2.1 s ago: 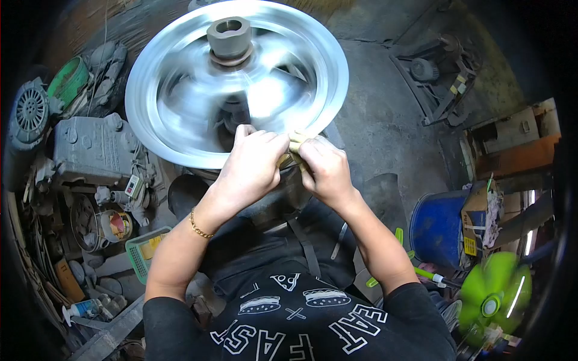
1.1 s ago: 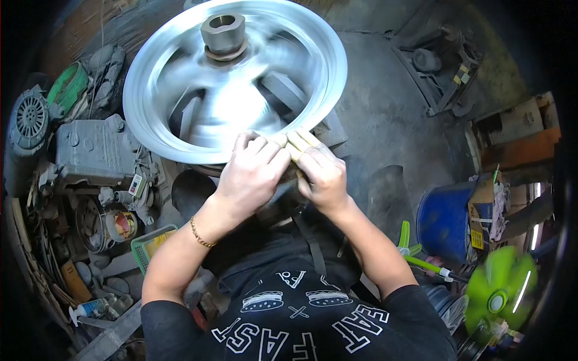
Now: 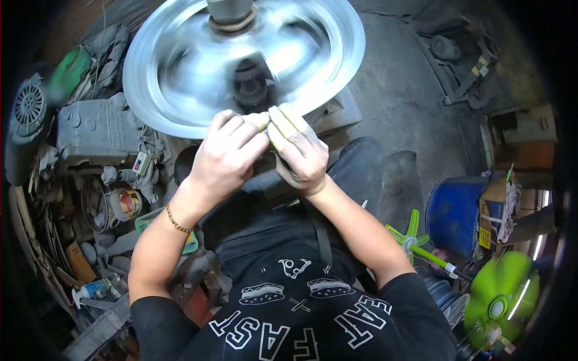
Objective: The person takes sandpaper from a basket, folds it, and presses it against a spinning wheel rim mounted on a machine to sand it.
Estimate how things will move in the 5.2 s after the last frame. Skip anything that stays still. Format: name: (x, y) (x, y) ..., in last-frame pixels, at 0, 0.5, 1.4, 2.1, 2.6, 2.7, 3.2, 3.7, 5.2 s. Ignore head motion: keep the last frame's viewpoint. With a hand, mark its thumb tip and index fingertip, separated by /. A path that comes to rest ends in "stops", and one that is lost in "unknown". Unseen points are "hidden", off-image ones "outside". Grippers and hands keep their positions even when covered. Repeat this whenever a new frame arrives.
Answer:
dark gray folded sandpaper: hidden hidden hidden hidden hidden (344, 112) (281, 94) (279, 98) (301, 101)
left hand: (251, 149)/(261, 137) (274, 151)/(282, 135) (236, 159)/(238, 146) (277, 141)/(287, 130) (311, 132)/(317, 125) (321, 130)/(330, 121) (299, 124)/(296, 116) (270, 106)/(259, 100) (285, 116)/(290, 107)
right hand: (279, 141)/(272, 127) (297, 146)/(287, 127) (264, 156)/(249, 136) (306, 135)/(297, 116) (325, 128)/(322, 112) (349, 122)/(355, 98) (311, 99)/(303, 88) (292, 104)/(286, 91) (312, 113)/(310, 107)

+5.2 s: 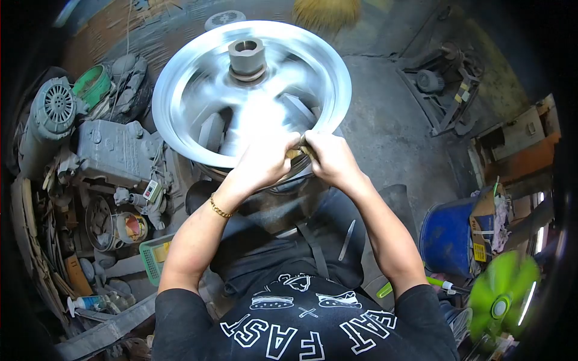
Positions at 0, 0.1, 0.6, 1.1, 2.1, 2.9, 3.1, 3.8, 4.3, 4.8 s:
dark gray folded sandpaper: (303, 141) (301, 141) (302, 142) (309, 141) (303, 139) hidden hidden (353, 113) (299, 138) (285, 137)
left hand: (291, 152)/(295, 145) (288, 151)/(292, 145) (284, 154)/(288, 147) (296, 149)/(295, 145) (290, 149)/(292, 143) (318, 149)/(329, 140) (323, 151)/(335, 138) (340, 125)/(333, 125) (289, 129)/(286, 126) (279, 145)/(274, 134)
right hand: (311, 150)/(310, 146) (311, 150)/(309, 145) (310, 151)/(308, 146) (317, 149)/(315, 143) (315, 148)/(311, 140) (337, 145)/(328, 129) (339, 145)/(330, 128) (363, 136)/(362, 118) (313, 134)/(302, 125) (302, 148)/(296, 135)

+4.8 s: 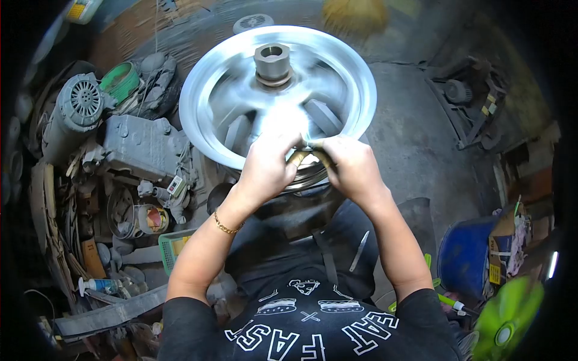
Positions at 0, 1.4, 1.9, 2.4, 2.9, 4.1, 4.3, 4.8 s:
dark gray folded sandpaper: (306, 145) (324, 156) (317, 153) hidden hidden (333, 164) (315, 170) (318, 164)
left hand: (300, 153)/(295, 141) (306, 165)/(313, 158) (300, 162)/(304, 155) (317, 163)/(322, 158) (332, 166)/(339, 160) (314, 151)/(320, 135) (310, 157)/(307, 150) (317, 154)/(318, 148)
right hand: (323, 156)/(317, 144) (333, 164)/(326, 152) (328, 164)/(323, 154) (336, 163)/(332, 150) (353, 162)/(345, 147) (342, 171)/(334, 168) (317, 174)/(309, 174) (316, 167)/(311, 175)

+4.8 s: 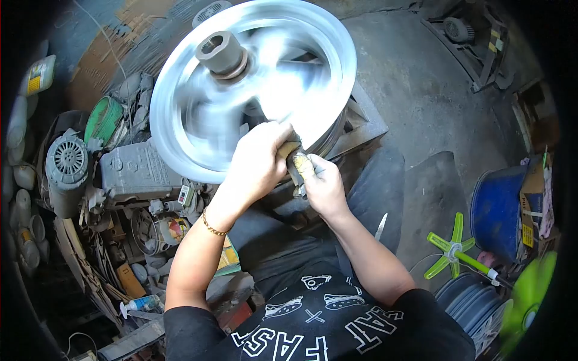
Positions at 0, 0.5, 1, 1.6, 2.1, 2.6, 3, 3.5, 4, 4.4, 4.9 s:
dark gray folded sandpaper: (294, 157) (299, 149) (303, 146) (308, 144) (309, 147) (308, 146) (290, 153) (303, 147) (318, 197) (276, 196) (280, 165)
left hand: (288, 147)/(286, 141) (288, 139)/(287, 132) (292, 136)/(294, 128) (299, 133)/(301, 123) (305, 131)/(308, 123) (304, 130)/(304, 123) (281, 145)/(280, 139) (297, 144)/(298, 135) (285, 197)/(285, 180) (263, 191)/(270, 171) (270, 180)/(271, 174)
right hand: (296, 160)/(293, 169) (302, 155)/(298, 163) (304, 152)/(297, 153) (308, 151)/(304, 153) (307, 148)/(301, 148) (307, 148)/(300, 151) (293, 161)/(288, 165) (299, 161)/(293, 162) (315, 181)/(301, 213) (290, 192)/(281, 183) (294, 173)/(278, 159)

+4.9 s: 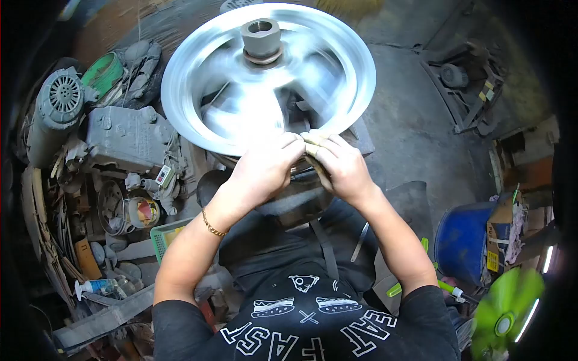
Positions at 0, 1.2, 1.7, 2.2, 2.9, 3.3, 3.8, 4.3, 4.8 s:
dark gray folded sandpaper: (304, 148) hidden hidden hidden hidden hidden (344, 138) (317, 142) (297, 162)
left hand: (291, 161)/(295, 154) (309, 160)/(314, 152) (299, 170)/(301, 160) (279, 165)/(287, 155) (295, 164)/(304, 154) (309, 161)/(314, 154) (326, 157)/(331, 150) (299, 156)/(296, 137) (283, 158)/(283, 154)
right hand: (314, 159)/(305, 143) (330, 164)/(322, 143) (321, 164)/(311, 147) (311, 163)/(300, 147) (324, 161)/(316, 144) (329, 157)/(325, 142) (344, 157)/(343, 142) (333, 148)/(328, 140) (311, 152)/(304, 142)

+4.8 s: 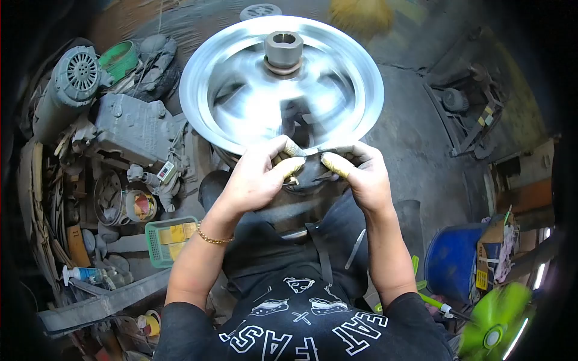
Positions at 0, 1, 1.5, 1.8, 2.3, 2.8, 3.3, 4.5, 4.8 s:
dark gray folded sandpaper: (312, 168) hidden hidden hidden hidden hidden hidden (362, 171) (349, 160)
left hand: (298, 163)/(298, 160) (302, 167)/(306, 159) (319, 163)/(325, 158) (316, 163)/(323, 158) (300, 165)/(305, 158) (317, 164)/(324, 160) (329, 162)/(340, 157) (352, 167)/(351, 156) (333, 155)/(329, 154)
right hand: (326, 159)/(320, 150) (325, 170)/(314, 150) (337, 169)/(332, 151) (337, 169)/(332, 149) (323, 169)/(319, 155) (336, 170)/(333, 152) (340, 168)/(342, 152) (370, 168)/(366, 156) (365, 169)/(355, 159)

